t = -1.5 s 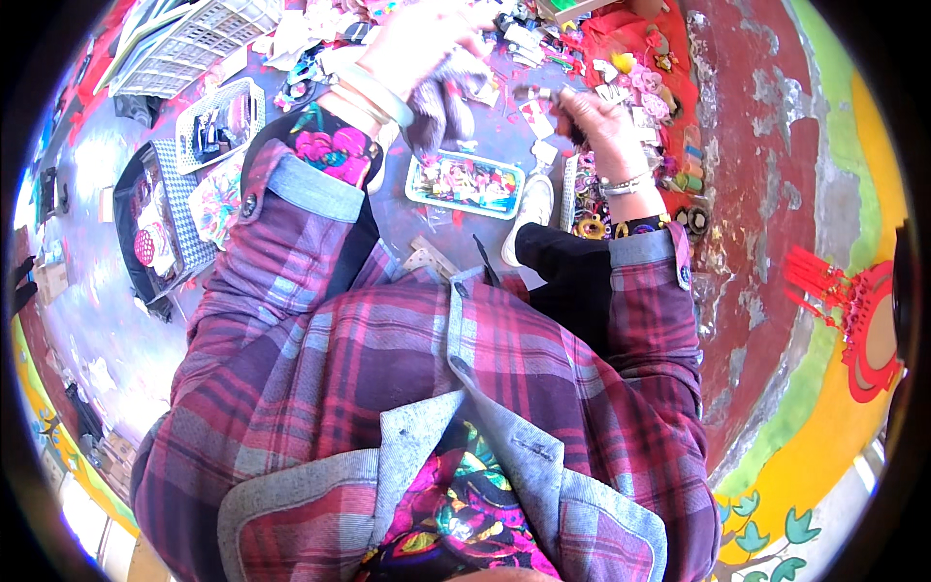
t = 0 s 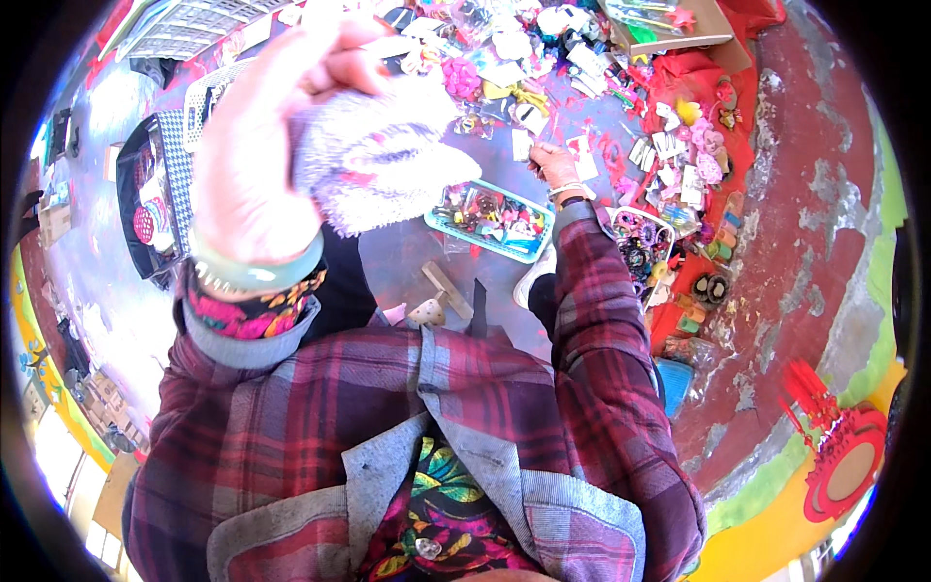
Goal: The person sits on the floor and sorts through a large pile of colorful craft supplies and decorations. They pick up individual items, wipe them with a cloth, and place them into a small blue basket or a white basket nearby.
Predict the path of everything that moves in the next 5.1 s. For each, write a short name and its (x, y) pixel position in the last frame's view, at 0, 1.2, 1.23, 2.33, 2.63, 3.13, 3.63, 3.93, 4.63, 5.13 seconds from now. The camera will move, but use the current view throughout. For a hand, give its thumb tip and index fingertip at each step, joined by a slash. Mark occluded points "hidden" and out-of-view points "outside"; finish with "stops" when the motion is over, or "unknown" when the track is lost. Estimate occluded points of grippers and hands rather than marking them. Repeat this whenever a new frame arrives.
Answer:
grey-purple cloth: (375, 157) (490, 271) (489, 270) (494, 265) (480, 268) (487, 281) (440, 137) (456, 176) (484, 248) (489, 243)
dark hair clip: hidden (623, 251) (622, 251) (618, 249) (617, 237) (625, 251) (623, 263) stops
small clear packet with white card: (524, 145) (606, 207) (605, 206) (601, 201) (625, 182) (611, 200) (593, 227) (588, 217) (580, 198) (586, 182)
left hand: (307, 40)/(373, 34) (569, 217)/(576, 216) (568, 215)/(576, 214) (568, 202)/(573, 210) (575, 218)/(574, 213) (576, 239)/(589, 230) (555, 201)/(593, 187) (559, 188)/(583, 164) (555, 193)/(569, 177) (552, 179)/(566, 164)
right hand: (530, 148)/(525, 151) (652, 210)/(642, 207) (652, 210)/(642, 206) (643, 208)/(622, 214) (641, 201)/(621, 201) (651, 210)/(629, 211) (650, 216)/(630, 202) (631, 232)/(627, 209) (617, 224)/(613, 209) (620, 224)/(614, 215)

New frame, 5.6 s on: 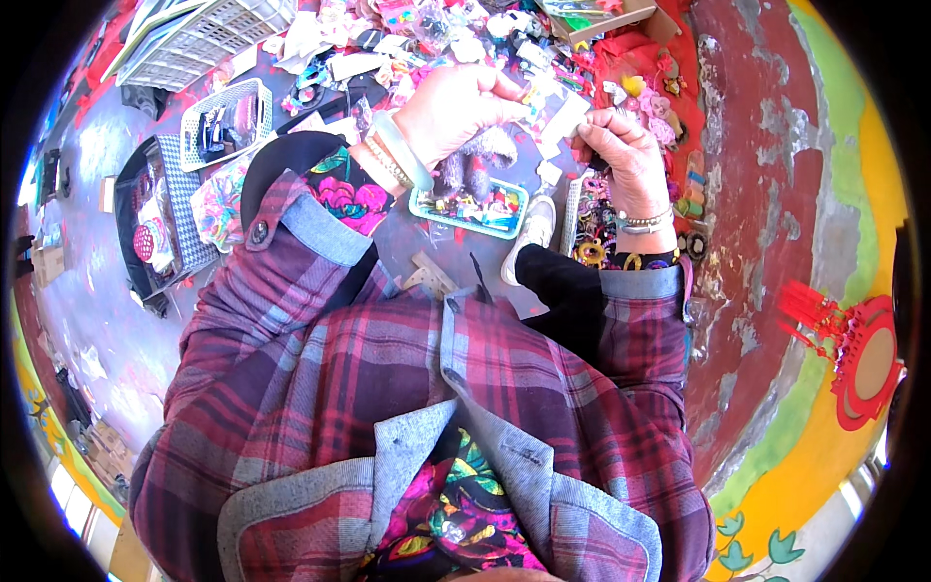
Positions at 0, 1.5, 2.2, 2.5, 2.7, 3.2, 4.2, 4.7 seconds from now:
grey-purple cloth: (474, 160) (471, 141) (474, 144) (460, 159) (462, 130) (444, 101) (455, 115) (425, 109)
dark hair clip: hidden hidden (580, 115) (594, 134) (630, 118) hidden hidden hidden
small clear packet with white card: (556, 111) (630, 137) hidden hidden hidden hidden hidden hidden
small white carded accessory: hidden (500, 103) (500, 103) (500, 103) (500, 103) (485, 95) (534, 102) hidden
left hand: (518, 111)/(522, 99) (449, 47)/(468, 61) (460, 65)/(476, 85) (462, 106)/(475, 130) (466, 92)/(482, 112) (442, 87)/(464, 94) (441, 95)/(463, 107) (416, 91)/(437, 103)
right hand: (588, 126)/(582, 126) (618, 144)/(605, 148) (587, 124)/(591, 105) (587, 134)/(586, 129) (622, 125)/(623, 130) (485, 121)/(487, 95) (539, 122)/(537, 126) (543, 110)/(545, 111)

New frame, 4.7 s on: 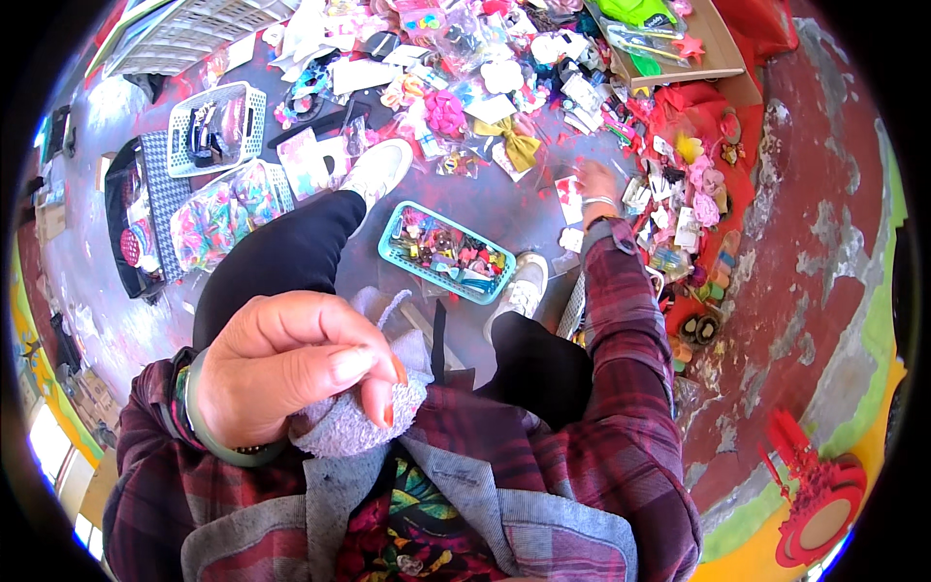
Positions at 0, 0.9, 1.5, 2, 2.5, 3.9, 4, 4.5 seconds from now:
grey-purple cloth: (364, 404) (368, 415) (387, 417) (361, 409) (332, 356) (418, 414) (417, 410) (393, 418)
mustard yellow bow: (508, 141) (558, 152) (584, 154) (669, 171) stops
tube of colorful hair bands: hidden (513, 142) (513, 142) (513, 142) (498, 104) (690, 335) (692, 334) hidden
left hand: (352, 357)/(386, 370) (353, 371)/(386, 385) (363, 367)/(400, 380) (329, 359)/(370, 374) (292, 323)/(329, 339) (350, 352)/(371, 361) (349, 348)/(370, 358) (322, 363)/(352, 373)
right hand: (572, 159)/(573, 158) (573, 168)/(560, 165) (589, 175)/(573, 171) (624, 175)/(615, 167) (514, 149)/(526, 137) (676, 317)/(667, 313) (671, 310)/(665, 306) (506, 278)/(499, 277)

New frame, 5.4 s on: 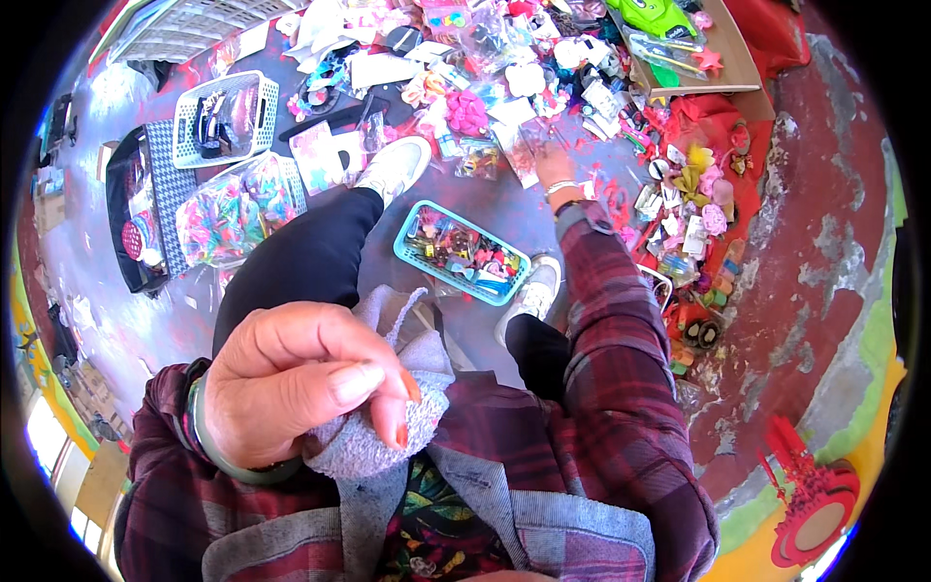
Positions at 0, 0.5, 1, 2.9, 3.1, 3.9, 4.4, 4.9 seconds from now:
grey-purple cloth: (381, 407) (410, 426) (408, 429) (402, 410) (380, 407) (287, 429) (315, 387) (298, 378)
red polka-dot bow: (535, 143) (574, 141) (665, 178) hidden hidden hidden hidden hidden
clear packet of gold accessories: (476, 160) (476, 160) (476, 160) (476, 160) (480, 155) (685, 195) hidden hidden
bright pink fabric flower: (465, 112) (465, 112) (465, 112) (465, 112) (465, 112) (465, 112) (459, 111) (497, 148)
left hand: (352, 375)/(397, 392) (376, 383)/(420, 395) (364, 381)/(408, 388) (367, 374)/(412, 384) (353, 374)/(395, 385) (276, 395)/(309, 413) (304, 377)/(339, 394) (283, 373)/(316, 390)
right hand: (534, 153)/(542, 149) (584, 153)/(585, 153) (651, 178)/(643, 179) (528, 151)/(530, 145) (495, 141)/(503, 137) (675, 215)/(677, 211) (486, 118)/(498, 117) (526, 145)/(525, 139)

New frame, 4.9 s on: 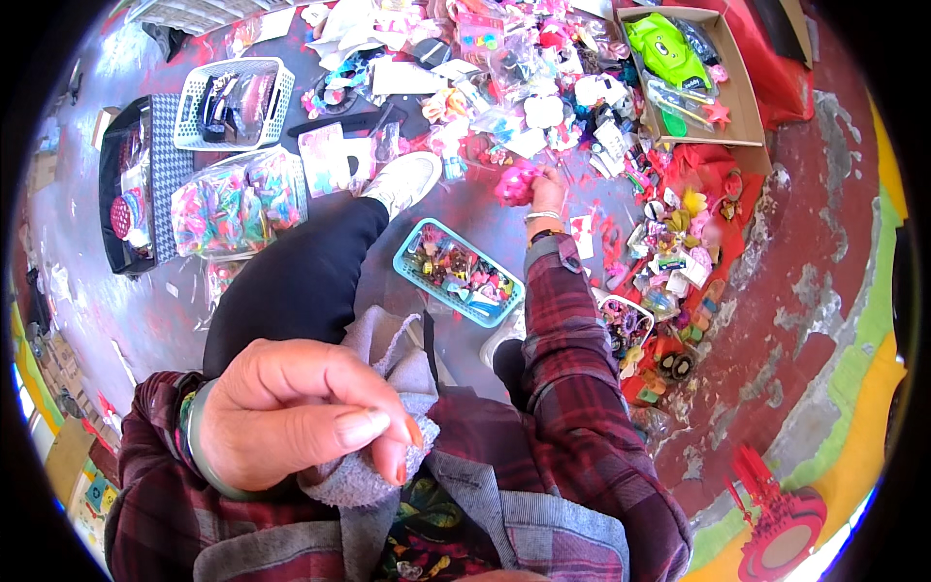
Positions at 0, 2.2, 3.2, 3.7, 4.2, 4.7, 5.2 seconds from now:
grey-purple cloth: (378, 425) (387, 441) (374, 408) (379, 424) (393, 431) (389, 420) (390, 419)
bright pink fabric flower: (516, 182) (550, 235) (616, 276) stops
white card with yellow ornament: (525, 143) (528, 197) hidden hidden hidden hidden hidden
olive ring hair tie: hidden hidden hidden (541, 178) (537, 178) (517, 211) (520, 214)
right hand: (531, 174)/(530, 168) (541, 195)/(544, 194) (480, 157)/(476, 148) (546, 193)/(548, 190) (559, 180)/(546, 165) (520, 195)/(535, 185) (515, 190)/(517, 186)

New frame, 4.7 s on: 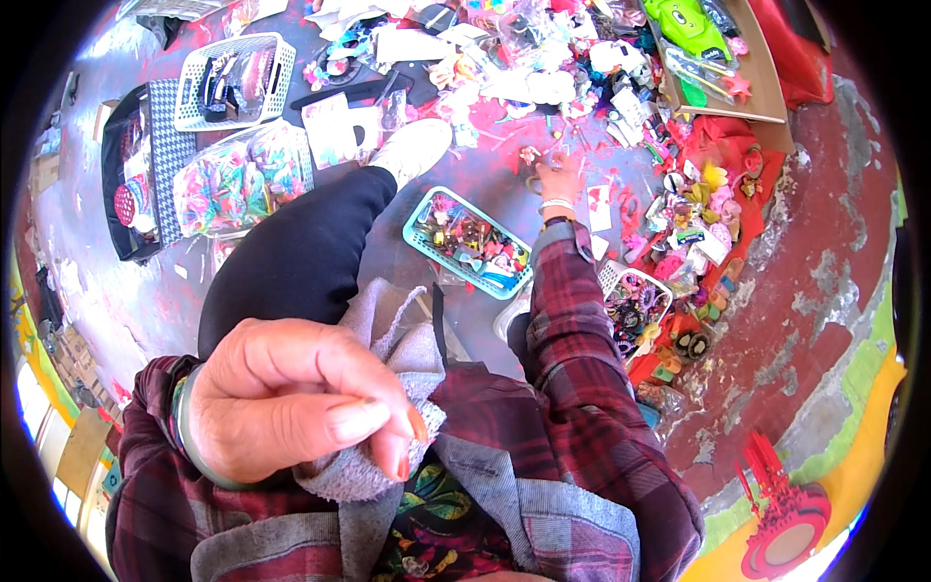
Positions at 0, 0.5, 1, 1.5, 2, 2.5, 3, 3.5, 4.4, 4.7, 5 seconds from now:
grey-purple cloth: (378, 415) (380, 413) (381, 399) (369, 394) (419, 404) (513, 443) (580, 391) (695, 395) (679, 328) (649, 341) (662, 320)
olive ring hair tie: (535, 180) (539, 184) (545, 201) (557, 236) (582, 330) (594, 405) (613, 338) (560, 334) (577, 292) hidden hidden
thin hair tie with small charm: (528, 154) (528, 159) (425, 180) (450, 174) (528, 267) hidden hidden hidden hidden hidden hidden
left hand: (354, 412)/(397, 421) (356, 416)/(398, 425) (363, 419)/(405, 423) (347, 412)/(390, 421) (426, 334)/(491, 281) (595, 398)/(643, 393) (588, 303)/(656, 340) (566, 273)/(602, 326) (561, 247)/(617, 275) (580, 320)/(607, 284) (606, 320)/(616, 374)
right hand: (539, 164)/(555, 154) (534, 159)/(535, 154) (447, 176)/(461, 172) (456, 186)/(452, 179) (556, 263)/(551, 232) (648, 424)/(673, 355) (601, 398)/(629, 358) (764, 416)/(770, 395) (743, 349)/(741, 310) (546, 365)/(572, 358) (652, 328)/(659, 300)

